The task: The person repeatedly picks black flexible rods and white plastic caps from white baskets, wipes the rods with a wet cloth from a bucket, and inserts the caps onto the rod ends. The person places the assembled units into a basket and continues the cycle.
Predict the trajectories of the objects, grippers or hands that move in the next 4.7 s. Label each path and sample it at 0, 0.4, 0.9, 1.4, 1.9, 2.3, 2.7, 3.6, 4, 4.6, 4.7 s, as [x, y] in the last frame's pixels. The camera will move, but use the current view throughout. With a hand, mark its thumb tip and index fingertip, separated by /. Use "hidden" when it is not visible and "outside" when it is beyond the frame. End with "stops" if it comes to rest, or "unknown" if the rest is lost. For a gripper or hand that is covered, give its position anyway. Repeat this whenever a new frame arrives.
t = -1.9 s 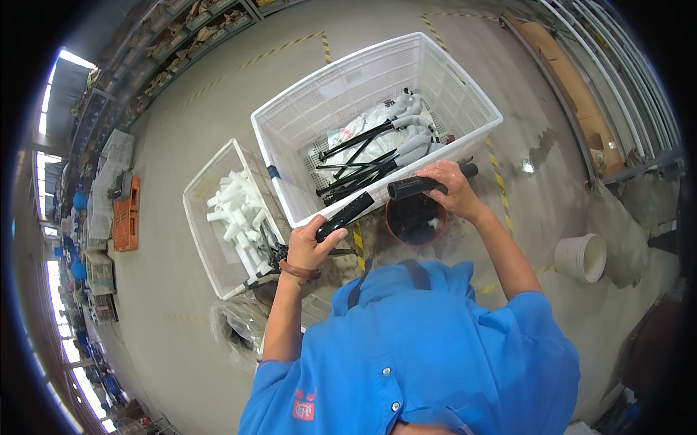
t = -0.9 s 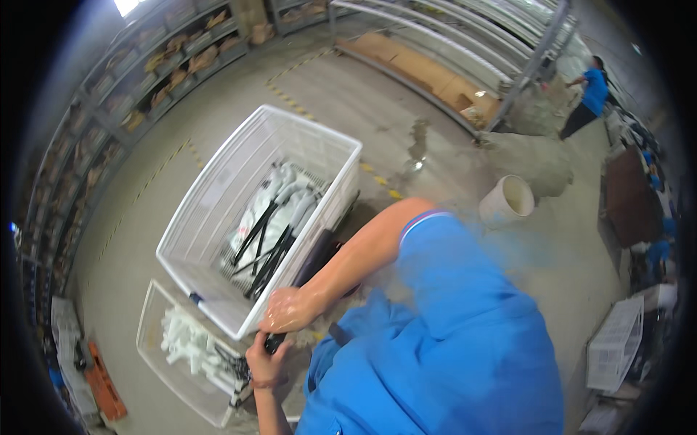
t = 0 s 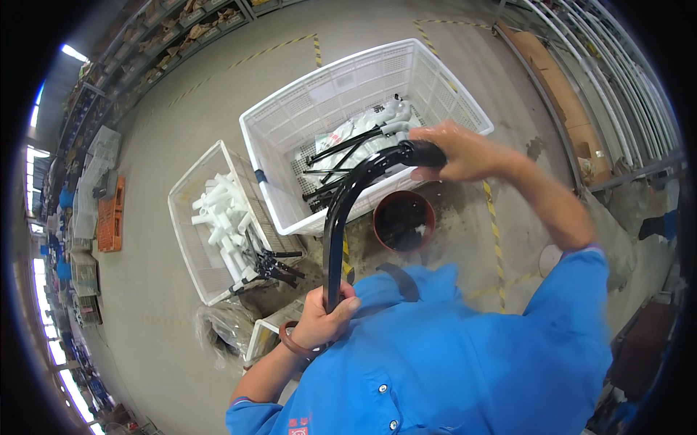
curved black metal rod: [332, 261] [347, 284] [294, 306] [284, 364] [301, 346] [272, 341] [228, 337] [218, 343] [235, 310] [255, 277] [262, 272]
black rubber grip sleeve: [441, 156] [351, 187] [261, 222] [243, 341] [285, 337] [247, 320] [192, 300] [167, 313] hidden hidden hidden
white foam tube: hidden hidden hidden hidden [247, 219] [236, 229] [213, 211] [139, 262] [188, 259] [237, 218] [255, 210]
left hand: [356, 300]/[350, 302] [356, 285]/[352, 285] [292, 290]/[293, 297] [265, 349]/[275, 353] [291, 336]/[301, 339] [258, 329]/[268, 330] [212, 326]/[225, 328] [197, 334]/[210, 334] [228, 300]/[235, 309] [246, 282]/[252, 289] [251, 277]/[257, 285]
right hand: [412, 182]/[409, 160] [340, 264]/[334, 263] [269, 266]/[264, 267] [260, 245]/[256, 244] [246, 229]/[248, 225] [246, 235]/[251, 230] [209, 226]/[209, 227] [174, 257]/[146, 246] [201, 242]/[185, 243] [248, 231]/[236, 233] [259, 232]/[249, 232]

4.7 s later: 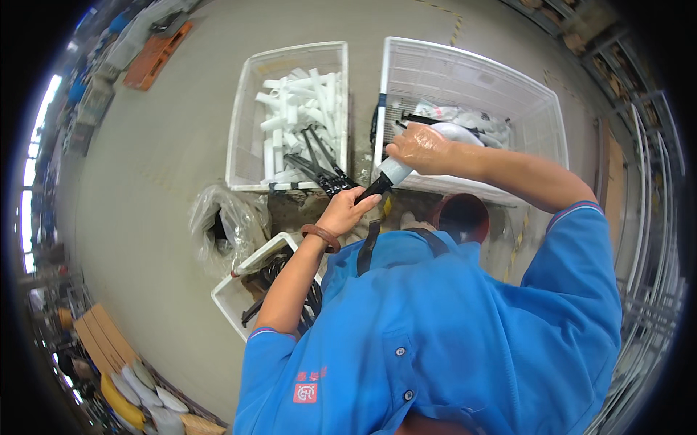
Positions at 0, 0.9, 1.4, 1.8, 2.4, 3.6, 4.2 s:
curved black metal rod: [366, 195] [507, 144] [433, 143] [424, 141] hidden hidden hidden
white foam tube: [430, 139] [583, 176] [476, 138] [466, 146] hidden hidden hidden
curved black metal rod: [328, 158] [328, 158] [328, 158] [332, 166] [459, 130] [379, 230] [405, 220]
left hand: [378, 198]/[367, 207] [364, 134]/[361, 129] [338, 268]/[338, 268] [348, 290]/[350, 291] [383, 180]/[374, 130] [385, 222]/[367, 210] [416, 205]/[406, 204]
right hand: [411, 159]/[401, 152] [561, 166]/[558, 156] [448, 139]/[444, 133] [341, 189]/[351, 189] [531, 154]/[532, 130] [442, 228]/[443, 234] [469, 226]/[471, 226]

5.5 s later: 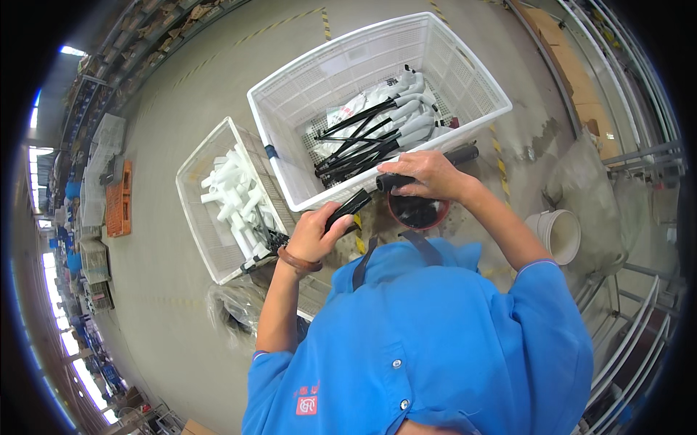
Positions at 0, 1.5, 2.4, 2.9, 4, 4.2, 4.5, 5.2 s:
curved black metal rod: [347, 209] [363, 217] [384, 264] [337, 294] [248, 301] [237, 277] [274, 314] [267, 324]
black rubber grip sleeve: [427, 169] [470, 174] [431, 174] [339, 207] [250, 257] [229, 249] [258, 287] [249, 304]
left hand: [350, 219]/[343, 210] [369, 251]/[370, 211] [406, 268]/[397, 271] [366, 286]/[365, 289] [255, 269]/[256, 274] [245, 264]/[249, 273] [274, 303]/[274, 309] [265, 313]/[267, 317]
right hand: [399, 192]/[382, 168] [443, 185]/[438, 174] [408, 226]/[406, 219] [365, 188]/[361, 168] [256, 251]/[253, 245] [239, 256]/[230, 263] [254, 193]/[255, 191] [254, 185]/[255, 186]

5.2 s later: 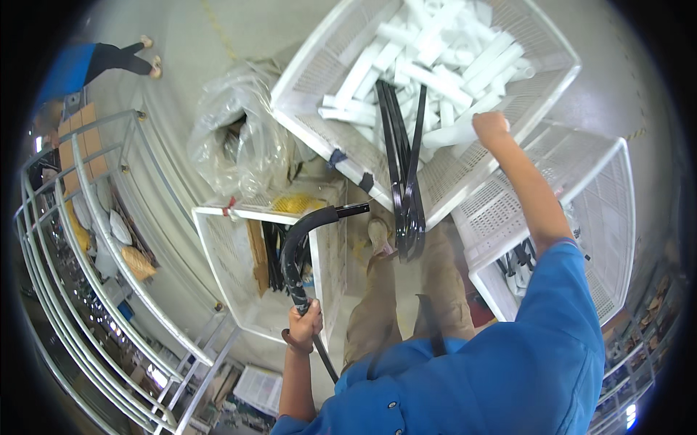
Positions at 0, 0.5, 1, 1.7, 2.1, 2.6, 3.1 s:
curved black metal rod: [304, 310] [268, 344] [330, 425] outside [451, 403] [569, 302] [558, 273]
black rubber grip sleeve: [296, 234] [250, 248] [365, 367] hidden hidden hidden hidden
white foam tube: [460, 132] [550, 337] outside outside [510, 429] [569, 358] [567, 313]
left hand: [317, 301]/[315, 309] [284, 332]/[283, 335] [358, 387]/[345, 385] [405, 421]/[398, 411] [434, 385]/[450, 366] [386, 315]/[379, 302] [365, 330]/[362, 323]
right hand: [485, 129]/[479, 124] [571, 286]/[578, 275] [495, 378]/[508, 385] [452, 431]/outside [481, 379]/[481, 379] [566, 330]/[572, 324] [506, 263]/[504, 256]

